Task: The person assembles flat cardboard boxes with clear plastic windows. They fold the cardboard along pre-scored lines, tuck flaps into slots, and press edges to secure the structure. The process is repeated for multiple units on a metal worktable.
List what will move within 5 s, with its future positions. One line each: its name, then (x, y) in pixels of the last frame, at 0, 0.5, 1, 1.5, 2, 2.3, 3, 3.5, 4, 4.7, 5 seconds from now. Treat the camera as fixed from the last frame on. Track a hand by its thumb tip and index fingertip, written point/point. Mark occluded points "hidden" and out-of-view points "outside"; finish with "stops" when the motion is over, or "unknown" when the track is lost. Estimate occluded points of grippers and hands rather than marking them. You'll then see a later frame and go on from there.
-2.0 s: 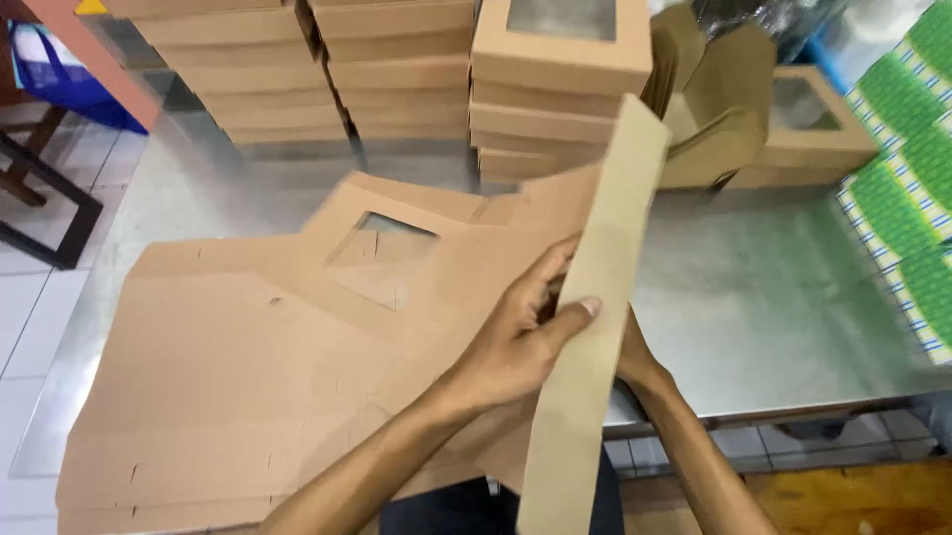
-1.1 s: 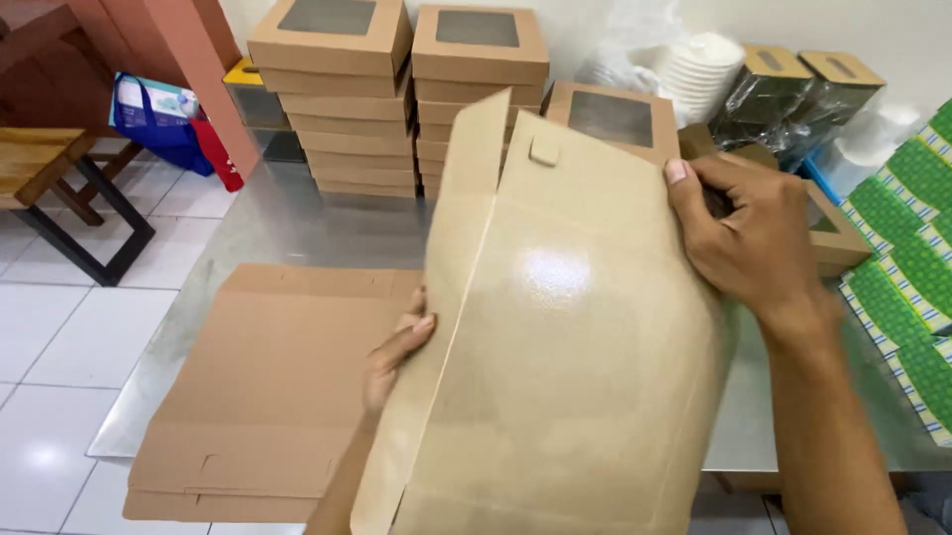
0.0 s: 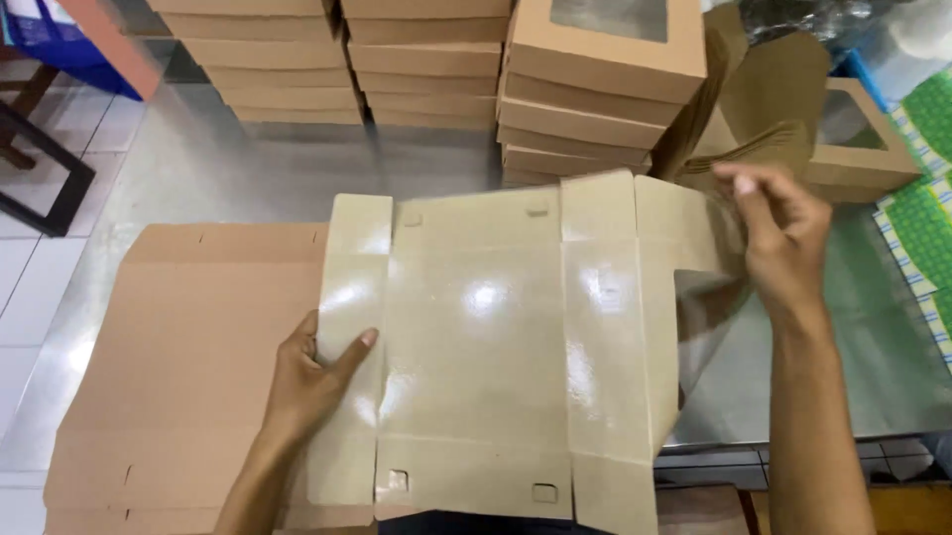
flat cardboard box blank with window: (543, 349) (552, 350) (609, 345) (613, 344) (626, 345) (629, 337) (629, 337) (631, 333) (620, 328) (625, 324) (630, 326)
left hand: (372, 330)/(362, 308) (379, 325)/(379, 305) (414, 326)/(402, 310) (460, 307)/(413, 267) (493, 356)/(485, 268) (420, 358)/(437, 270) (436, 472)/(464, 399) (443, 349)/(454, 309) (450, 349)/(454, 298) stops
right hand: (732, 179)/(714, 171) (721, 213)/(716, 226) (714, 183)/(715, 169) (467, 328)/(476, 276) (482, 338)/(482, 274) (489, 320)/(494, 269) (498, 321)/(495, 278) (496, 332)/(485, 287) (450, 390)/(443, 279) (436, 395)/(445, 264) (467, 395)/(483, 271)

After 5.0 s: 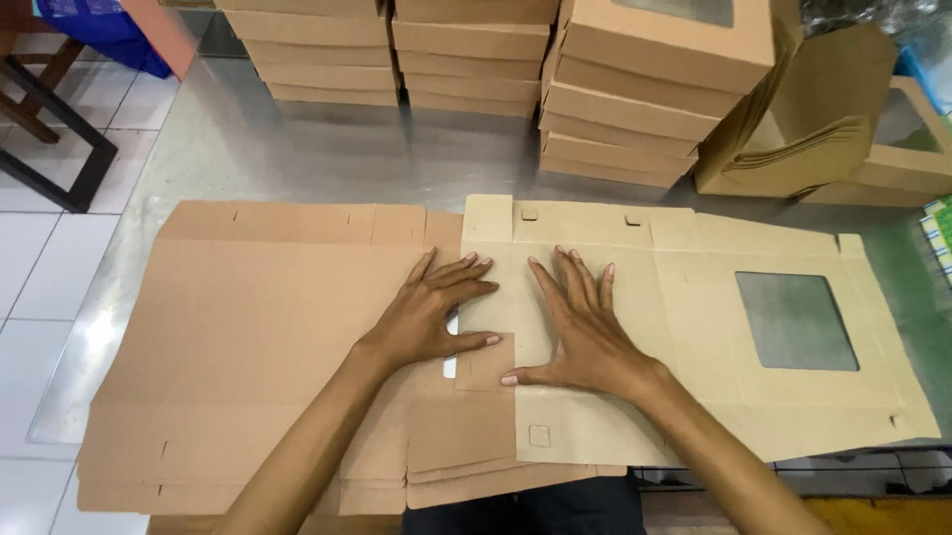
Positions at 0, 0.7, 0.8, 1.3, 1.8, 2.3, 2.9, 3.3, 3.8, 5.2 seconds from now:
flat cardboard box blank with window: (681, 330) (673, 323) (670, 324) (672, 313) (666, 311) (671, 315) (672, 324) stops
left hand: (493, 346)/(498, 291) (490, 337)/(492, 292) (489, 313)/(490, 284) (487, 246)/(478, 179) (484, 217)/(497, 217) (485, 284)/(485, 269) (487, 300)/(506, 294) (502, 296)/(491, 291) (502, 303)/(491, 288) (496, 292)/(482, 261)
right hand: (507, 390)/(527, 266) (456, 385)/(468, 253) (470, 366)/(473, 244) (532, 247)/(521, 236) (531, 242)/(523, 236) (494, 242)/(526, 234) (478, 244)/(523, 233) (512, 249)/(524, 237) (486, 245)/(517, 238) (485, 246)/(517, 238)

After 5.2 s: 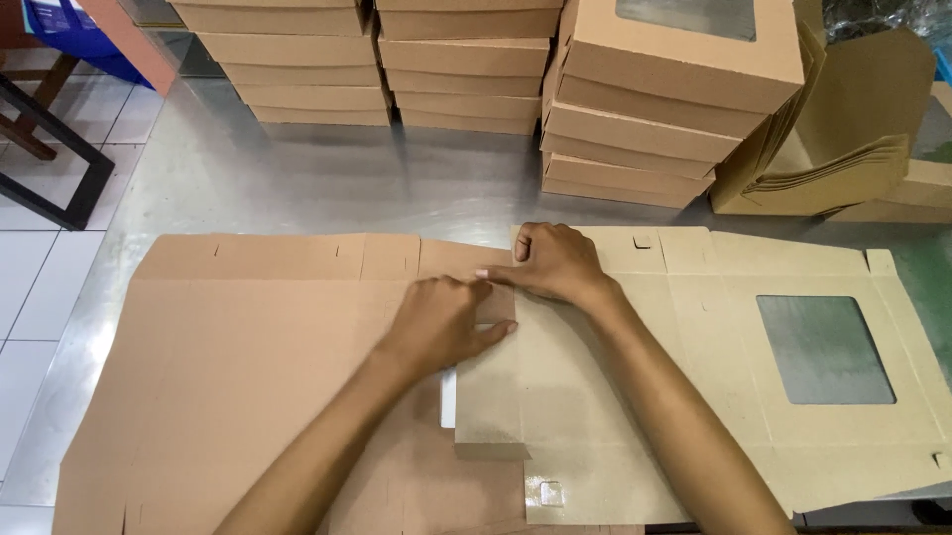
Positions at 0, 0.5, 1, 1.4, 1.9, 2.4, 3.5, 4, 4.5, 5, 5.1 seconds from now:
left hand: (499, 327)/(483, 291) (486, 276)/(483, 266) (470, 254)/(463, 262) (461, 256)/(455, 229) (449, 264)/(479, 237) (479, 267)/(471, 256) (536, 356)/(535, 321) (538, 406)/(544, 317) stops
right hand: (486, 275)/(520, 265) (547, 254)/(541, 248) (487, 467)/(484, 452) outside/(464, 465) (491, 498)/(470, 497) (553, 484)/(528, 482) (544, 426)/(550, 349) (564, 443)/(547, 334) (559, 452)/(547, 335) (524, 446)/(540, 329) (518, 446)/(540, 329)

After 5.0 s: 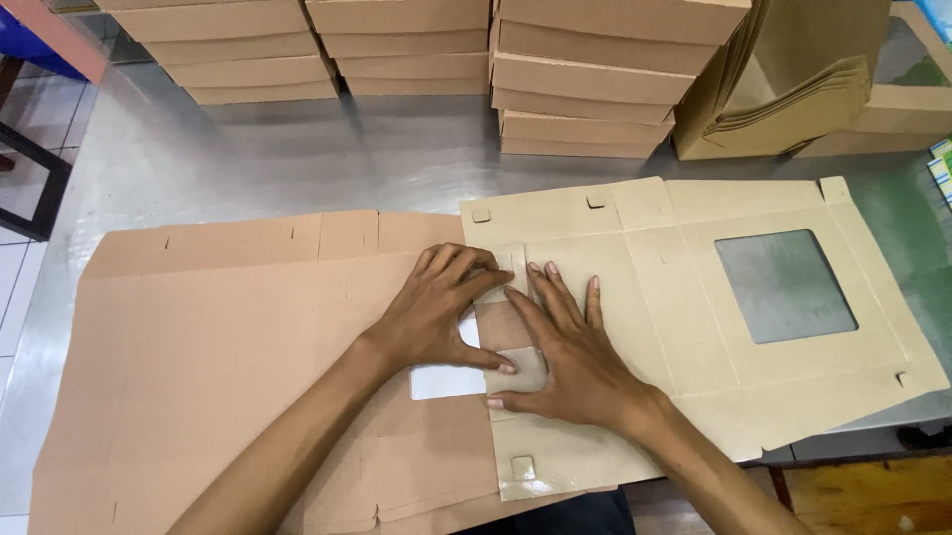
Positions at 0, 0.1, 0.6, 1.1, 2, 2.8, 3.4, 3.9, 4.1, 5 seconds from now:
flat cardboard box blank with window: (677, 320) (676, 321) (677, 321) (679, 325) (676, 341) (660, 317) (673, 329) (673, 336) stops
left hand: (509, 372)/(509, 282) (509, 372)/(510, 283) (508, 375)/(510, 285) (510, 374)/(509, 284) (492, 387)/(501, 297) (511, 380)/(482, 311) (502, 376)/(496, 307) (503, 378)/(495, 308) (506, 377)/(495, 307) (511, 382)/(495, 304)
right hand: (494, 411)/(504, 294) (488, 412)/(504, 295) (526, 410)/(516, 304) (536, 415)/(520, 295) (520, 269)/(521, 259) (479, 258)/(525, 246) (467, 256)/(517, 246) (514, 255)/(514, 245) (504, 257)/(515, 243) (473, 260)/(513, 247)

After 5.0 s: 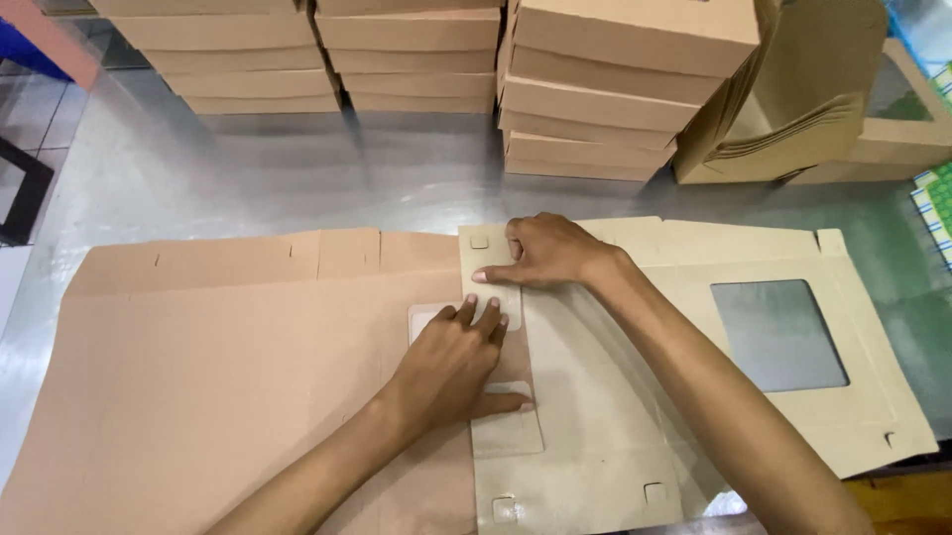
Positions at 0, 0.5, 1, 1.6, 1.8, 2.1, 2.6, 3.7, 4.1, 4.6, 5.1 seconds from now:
flat cardboard box blank with window: (677, 361) (680, 361) (681, 365) (714, 387) (735, 402) (725, 404) (728, 408) (656, 364) (651, 354) (646, 354) (655, 365)
left hand: (518, 400)/(501, 320) (521, 401)/(504, 321) (519, 400)/(503, 323) (540, 486)/(539, 362) (536, 534)/(561, 443) outside/(572, 480) (509, 372)/(441, 278) (414, 290)/(430, 230) (411, 285)/(436, 247) (422, 285)/(434, 247) (464, 314)/(461, 296)
right hand: (480, 275)/(519, 261) (516, 270)/(518, 262) (488, 273)/(518, 261) (518, 250)/(528, 228) (556, 303)/(556, 259) (566, 376)/(557, 334) outside/(548, 403) outside/(449, 477) (454, 533)/(439, 490) (475, 499)/(457, 471) (464, 438)/(456, 398)

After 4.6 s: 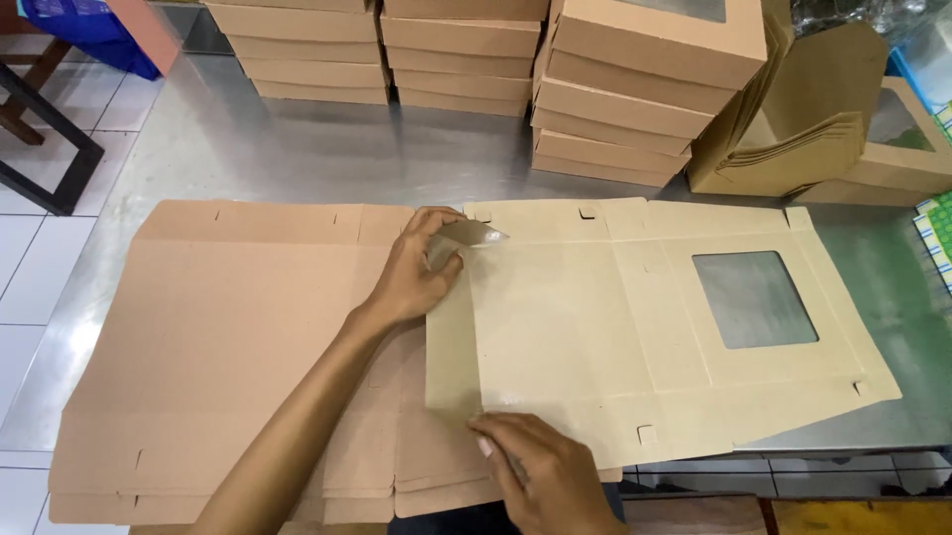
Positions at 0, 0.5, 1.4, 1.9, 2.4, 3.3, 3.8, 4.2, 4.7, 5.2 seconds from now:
flat cardboard box blank with window: (652, 327) (659, 335) (646, 347) (617, 350) (617, 343) (531, 322) (528, 326) (440, 320) (573, 293) (581, 338)
left hand: (453, 257)/(467, 224) (490, 281)/(489, 264) (420, 279)/(402, 238) (398, 253)/(391, 217) (438, 230)/(440, 184) (349, 288)/(364, 294) (314, 281)/(331, 281) (140, 203)/(203, 224) (496, 312)/(540, 273) (569, 374)/(573, 324)
right hand: (487, 441)/(472, 419) (481, 388)/(476, 355) (453, 479)/(444, 472) (479, 460)/(473, 418) (598, 372)/(599, 334) (517, 384)/(519, 333) (574, 366)/(562, 324) (472, 411)/(461, 349) (470, 424)/(465, 363) (495, 465)/(494, 407)

